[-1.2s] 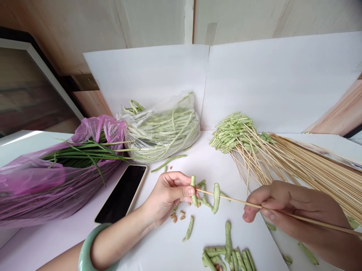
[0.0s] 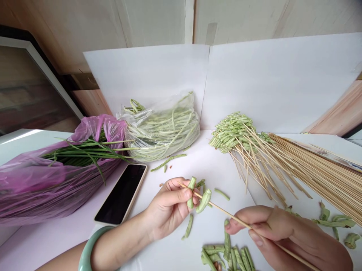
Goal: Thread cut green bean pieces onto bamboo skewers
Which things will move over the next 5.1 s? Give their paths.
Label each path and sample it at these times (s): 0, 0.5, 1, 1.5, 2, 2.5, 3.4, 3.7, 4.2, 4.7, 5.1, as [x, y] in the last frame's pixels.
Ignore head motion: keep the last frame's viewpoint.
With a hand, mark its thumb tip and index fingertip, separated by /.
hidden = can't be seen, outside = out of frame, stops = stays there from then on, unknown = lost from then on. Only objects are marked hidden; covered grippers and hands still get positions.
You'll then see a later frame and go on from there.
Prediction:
bamboo skewer with threaded bean: [246, 225] [248, 227] [273, 205] [281, 192] [269, 198] [265, 205] [268, 212] [268, 205] [267, 201] [266, 197] [267, 194]
cut green bean piece: [191, 193] [196, 200] [215, 183] [227, 171] [219, 180] [213, 186] [214, 193] [213, 188] [209, 187] [204, 184] [204, 183]
cut green bean piece: [209, 260] [209, 260] [209, 260] [212, 268] [192, 177] [190, 173] [191, 181] [191, 178] [189, 178] stops
left hand: [197, 191]/[191, 190] [202, 202]/[196, 197] [212, 210]/[209, 203] [214, 262]/outside [199, 179]/[195, 176] [199, 178]/[193, 176] [202, 189]/[190, 189] [199, 182]/[193, 182] [193, 181]/[191, 178] [188, 179]/[189, 177] [189, 180]/[189, 179]
right hand: [251, 227]/[247, 237] [252, 224]/[254, 242] [273, 203]/[287, 223] [303, 198]/[315, 212] [277, 199]/[286, 210] [269, 205]/[280, 217] [274, 210]/[272, 225] [265, 202]/[275, 220] [253, 195]/[264, 210] [244, 190]/[252, 198] [244, 185]/[251, 199]

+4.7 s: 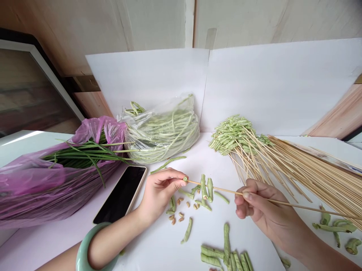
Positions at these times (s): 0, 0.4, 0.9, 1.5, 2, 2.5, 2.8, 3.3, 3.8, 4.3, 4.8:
bamboo skewer with threaded bean: [266, 200] [266, 197] [268, 206] [269, 209] [255, 175] [237, 160] [249, 184] [240, 193] [243, 189] [239, 196] [243, 194]
cut green bean piece: [204, 187] [204, 186] [204, 189] [208, 196] [199, 176] [196, 168] [199, 178] [195, 181] [196, 182] [191, 182] [192, 184]
cut green bean piece: [186, 179] [187, 181] [188, 182] [192, 190] [185, 178] [181, 173] [183, 175] [182, 175] [185, 181] stops
left hand: [187, 181]/[189, 179] [188, 183]/[189, 182] [189, 185]/[190, 183] [194, 192]/[194, 192] [190, 178]/[186, 177] [187, 172]/[184, 173] [189, 176]/[186, 175] [187, 179]/[184, 176] [191, 185]/[185, 183] [190, 185]/[185, 182] [193, 186]/[188, 185]
right hand: [244, 193]/[252, 201] [243, 188]/[251, 202] [246, 190]/[257, 215] [255, 188]/[263, 222] [269, 175]/[257, 191] [248, 177]/[243, 161] [252, 184]/[236, 182] [246, 198]/[227, 195] [253, 189]/[239, 189] [251, 196]/[234, 195] [251, 192]/[236, 192]

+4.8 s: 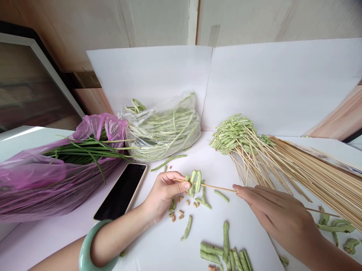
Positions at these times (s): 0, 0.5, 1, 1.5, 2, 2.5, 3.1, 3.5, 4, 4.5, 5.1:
bamboo skewer with threaded bean: [243, 193] [256, 170] [253, 170] [242, 180] [243, 181] [240, 186] [239, 190] [246, 178] [243, 179] [241, 179] [241, 182]
cut green bean piece: [193, 181] [213, 150] [212, 154] [201, 169] [200, 169] [196, 174] [193, 174] [204, 156] [204, 159] [202, 165] [201, 169]
cut green bean piece: [187, 181] [208, 150] [207, 153] [195, 170] [194, 170] [191, 176] [188, 174] [200, 155] [199, 158] [197, 165] [195, 169]
cut green bean piece: hidden hidden [188, 172] [177, 164] [180, 165] [187, 173] [186, 172] [196, 154] [195, 156] [194, 164] [193, 168]
cut green bean piece: [212, 248] [212, 248] [212, 248] [212, 248] [212, 248] [212, 248] [212, 248] [212, 248] [209, 235] [181, 165] [180, 163]
left hand: [194, 184]/[188, 183] [182, 194]/[194, 182] [188, 175]/[187, 174] [181, 163]/[180, 159] [184, 166]/[182, 162] [191, 174]/[188, 168] [186, 173]/[188, 184] [216, 242]/[219, 235] [202, 232]/[208, 242] [186, 166]/[184, 171] [186, 167]/[182, 170]
right hand: [252, 191]/[237, 191] [271, 172]/[260, 171] [267, 176]/[256, 174] [259, 182]/[244, 183] [256, 182]/[241, 184] [252, 187]/[237, 186] [247, 187]/[233, 191] [259, 180]/[246, 181] [256, 180]/[245, 182] [258, 181]/[245, 182] [259, 182]/[242, 187]

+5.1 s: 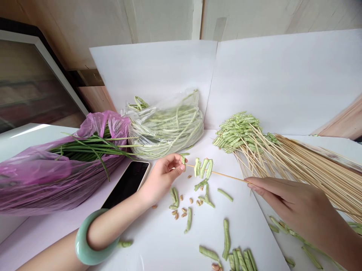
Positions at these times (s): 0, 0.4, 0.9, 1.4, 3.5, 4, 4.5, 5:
bamboo skewer with threaded bean: [246, 181] [246, 183] [249, 180] [249, 180] [244, 191] [244, 192] [243, 192] [238, 198]
cut green bean piece: [204, 168] [203, 169] [205, 167] [206, 168] [201, 178] [199, 179] [198, 175] [195, 179]
cut green bean piece: [199, 168] [197, 169] [200, 167] [200, 167] [196, 180] [194, 179] [194, 173] [191, 176]
cut green bean piece: [196, 166] [195, 168] [197, 166] [198, 166] [193, 179] [193, 178] [191, 173] [188, 175]
cut green bean piece: [183, 161] [189, 167] [185, 162] [185, 161] [190, 175] [189, 175] [188, 169] [184, 174]
left hand: [189, 166]/[185, 169] [194, 170]/[192, 173] [191, 165]/[187, 166] [190, 166]/[188, 165] [200, 182]/[195, 179] [200, 183]/[193, 180] [195, 171]/[194, 173] [202, 183]/[194, 173]
right hand: [266, 182]/[247, 187] [262, 186]/[245, 188] [270, 182]/[251, 186] [269, 182]/[252, 185] [255, 190]/[240, 194] [257, 194]/[239, 195] [252, 191]/[237, 198] [252, 198]/[233, 200]

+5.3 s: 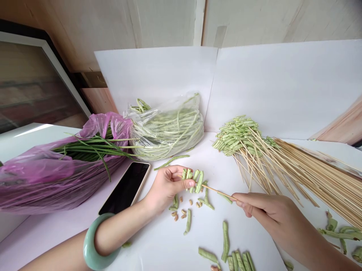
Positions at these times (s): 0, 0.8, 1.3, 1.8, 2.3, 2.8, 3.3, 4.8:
bamboo skewer with threaded bean: [236, 199] [233, 199] [229, 198] [227, 203] [226, 212] [226, 205] [226, 203] [227, 208]
left hand: [201, 184]/[194, 178] [195, 174]/[193, 181] [196, 175]/[196, 184] [199, 180]/[197, 181] [199, 183]/[196, 185] [193, 175]/[191, 176] [191, 173]/[189, 182] [193, 179]/[188, 184]
right hand: [247, 200]/[231, 204] [236, 198]/[227, 202] [238, 201]/[225, 203] [238, 205]/[224, 210] [228, 211]/[224, 227] [227, 204]/[229, 224] [229, 203]/[231, 222] [229, 208]/[227, 224]

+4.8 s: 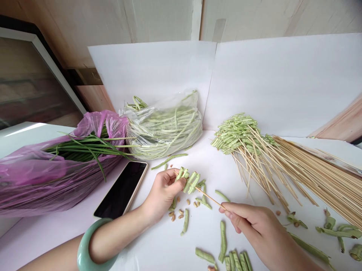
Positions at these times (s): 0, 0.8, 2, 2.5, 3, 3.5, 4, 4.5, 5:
bamboo skewer with threaded bean: [225, 209] [227, 199] [241, 180] [241, 183] [234, 192] [234, 192] [234, 195] [232, 200] [232, 200]
cut green bean piece: [190, 181] [192, 174] [207, 158] [206, 161] [197, 172] [198, 172] [196, 178] stops
cut green bean piece: [187, 176] [189, 172] [203, 156] [202, 160] [193, 171] [194, 171] [192, 178] stops
cut green bean piece: [184, 173] [186, 168] [201, 155] [199, 158] [191, 170] [191, 170] [189, 176] stops
cut green bean piece: [180, 174] [183, 166] [197, 153] [196, 157] [187, 169] [187, 170] [186, 175] stops
cut green bean piece: hidden hidden [170, 196] [175, 169] [176, 164] [176, 165] [177, 172] [178, 176] [180, 175]
left hand: [190, 179]/[186, 184] [186, 170]/[184, 177] [162, 189]/[169, 195] [178, 170]/[178, 173] [181, 165]/[177, 164] [182, 168]/[176, 166] [185, 177]/[178, 172] [184, 181]/[178, 177] [188, 178]/[180, 174]
right hand: [227, 208]/[225, 224] [240, 204]/[222, 198] [256, 188]/[240, 184] [252, 190]/[238, 187] [250, 197]/[234, 199] [252, 198]/[235, 199] [253, 200]/[234, 198] [251, 204]/[233, 205] [247, 205]/[230, 206]

